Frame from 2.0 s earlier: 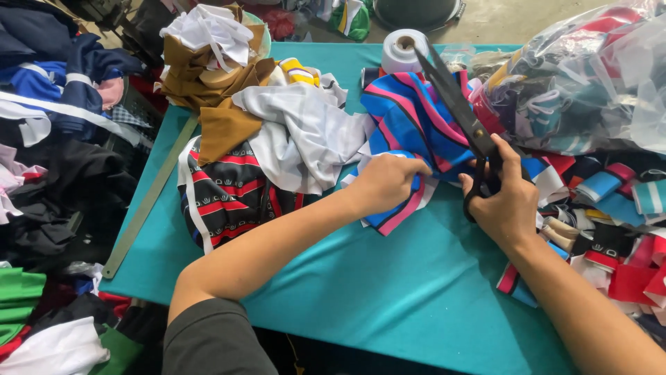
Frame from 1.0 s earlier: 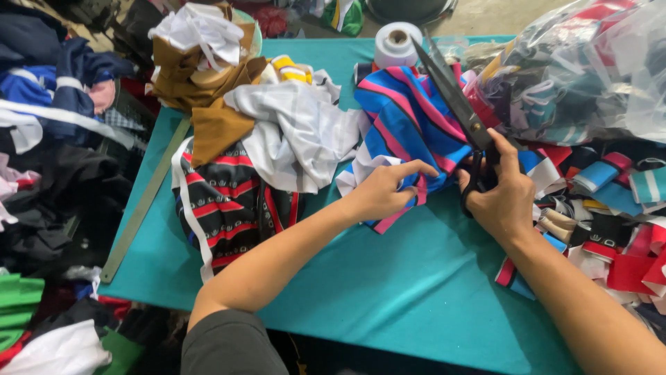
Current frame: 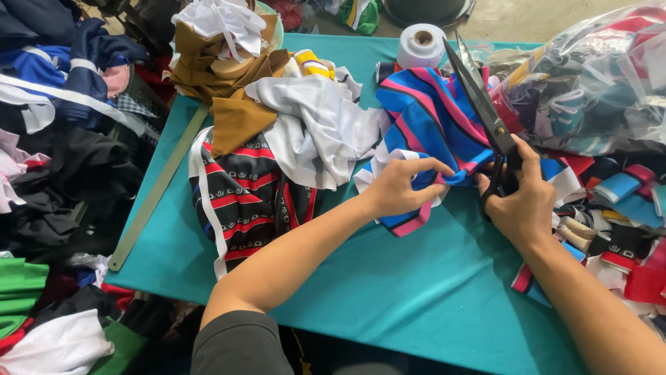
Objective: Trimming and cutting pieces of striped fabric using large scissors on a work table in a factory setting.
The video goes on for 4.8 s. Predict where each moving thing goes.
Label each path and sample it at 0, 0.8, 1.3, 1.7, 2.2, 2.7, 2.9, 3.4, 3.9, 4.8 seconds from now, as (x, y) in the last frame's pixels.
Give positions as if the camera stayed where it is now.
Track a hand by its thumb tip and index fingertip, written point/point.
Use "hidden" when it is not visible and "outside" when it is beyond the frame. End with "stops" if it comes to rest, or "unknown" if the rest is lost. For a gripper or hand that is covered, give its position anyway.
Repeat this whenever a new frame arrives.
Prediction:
large black scissors: (498, 133) (501, 132) (468, 131) (451, 135) (456, 168) (467, 177) (453, 183) (458, 187) (456, 196) (463, 192)
left hand: (442, 185)/(450, 177) (424, 169)/(447, 177) (434, 171)/(450, 161) (433, 169)/(448, 169) (427, 160)/(446, 166) (413, 115)/(430, 108) (397, 115)/(413, 101) (396, 116)/(405, 86) (386, 101)/(389, 74) (400, 122)/(402, 79)
right hand: (481, 178)/(514, 135) (479, 176)/(517, 130) (456, 185)/(458, 151) (435, 191)/(428, 156) (475, 241)/(446, 181) (512, 248)/(454, 191) (501, 248)/(445, 200) (484, 248)/(447, 206) (496, 247)/(451, 208) (505, 242)/(458, 204)

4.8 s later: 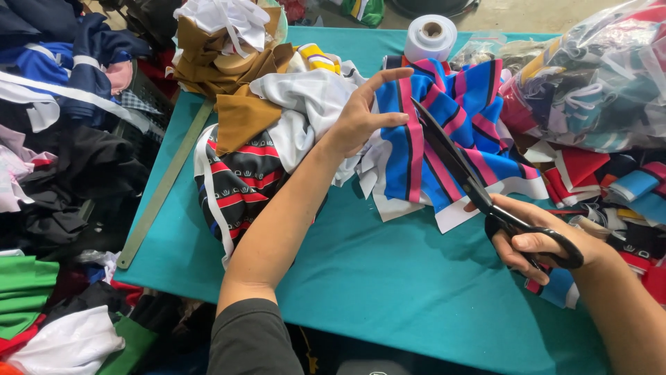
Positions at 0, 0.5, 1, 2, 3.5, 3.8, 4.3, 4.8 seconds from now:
large black scissors: (475, 190) (452, 184) stops
left hand: (409, 117)/(411, 73) (423, 127)/(414, 63) (436, 137)/(423, 64) (436, 121)/(429, 68) (437, 128)/(418, 62) (440, 131)/(420, 63) (443, 133)/(423, 64) (448, 139)/(427, 67)
right hand: (517, 242)/(468, 202) (477, 242)/(439, 202) (459, 249)/(439, 206) (446, 252)/(440, 209) (462, 256)/(441, 201) (459, 254)/(442, 201) (451, 253)/(444, 201) (449, 251)/(444, 201)

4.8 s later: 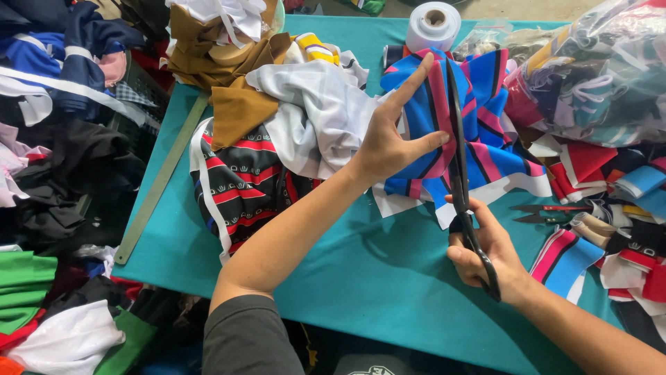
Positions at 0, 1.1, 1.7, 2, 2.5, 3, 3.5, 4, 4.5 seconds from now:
large black scissors: (459, 183) (461, 182) (474, 181) (548, 219) (510, 145) (506, 145) (665, 144) (514, 134) (515, 130)
blue and pink striped fabric: (458, 129) (458, 130) (450, 133) (445, 128) (451, 132) (452, 134) (474, 138) (459, 129) (451, 127)
left hand: (451, 136)/(429, 60) (453, 145)/(434, 65) (378, 77)/(399, 64) (400, 95)/(415, 85) (446, 142)/(458, 120) (427, 132)/(438, 124) (449, 176)/(453, 162) (489, 201)/(482, 200) (558, 297)/(589, 317)
right hand: (450, 251)/(445, 199) (450, 248)/(446, 200) (475, 244)/(478, 189) (544, 289)/(555, 209) (481, 211)/(515, 155) (504, 202)/(527, 149) (592, 184)/(644, 149) (506, 188)/(537, 135) (506, 186)/(537, 133)

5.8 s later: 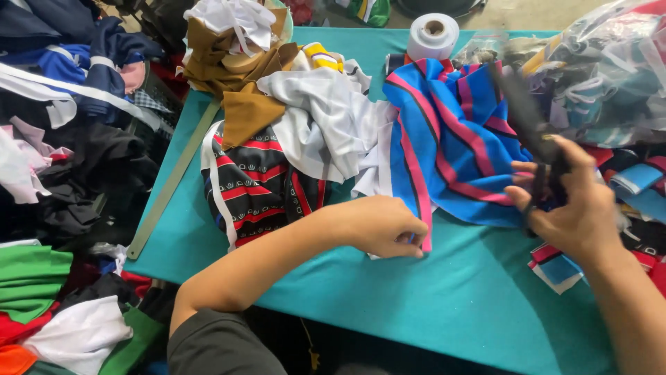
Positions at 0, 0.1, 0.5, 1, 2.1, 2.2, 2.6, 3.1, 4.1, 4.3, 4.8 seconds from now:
large black scissors: (535, 139) (507, 146) (534, 128) (555, 125) (547, 127) (549, 130) (547, 127) (549, 128) (559, 142) (497, 169) (483, 178)
blue and pink striped fabric: (452, 144) (449, 146) (458, 146) (466, 146) (465, 147) (463, 148) (463, 147) (463, 147) (461, 145) (462, 148) (467, 148)
left hand: (419, 245)/(411, 241) (429, 212)/(406, 210) (428, 110)/(408, 113) (443, 117)/(422, 117) (436, 124)/(422, 75) (433, 148)/(430, 94) (443, 167)/(453, 132) (468, 195)/(473, 136) (442, 172)/(467, 163) (424, 185)/(456, 191) (428, 165)/(457, 156)
right hand: (511, 191)/(553, 139) (499, 190)/(529, 140) (525, 184)/(554, 136) (526, 179)/(572, 135) (520, 181)/(563, 135) (519, 182)/(563, 135) (520, 180)/(563, 134) (521, 181)/(566, 134) (522, 177)/(577, 141) (480, 222)/(513, 158) (491, 248)/(477, 201)

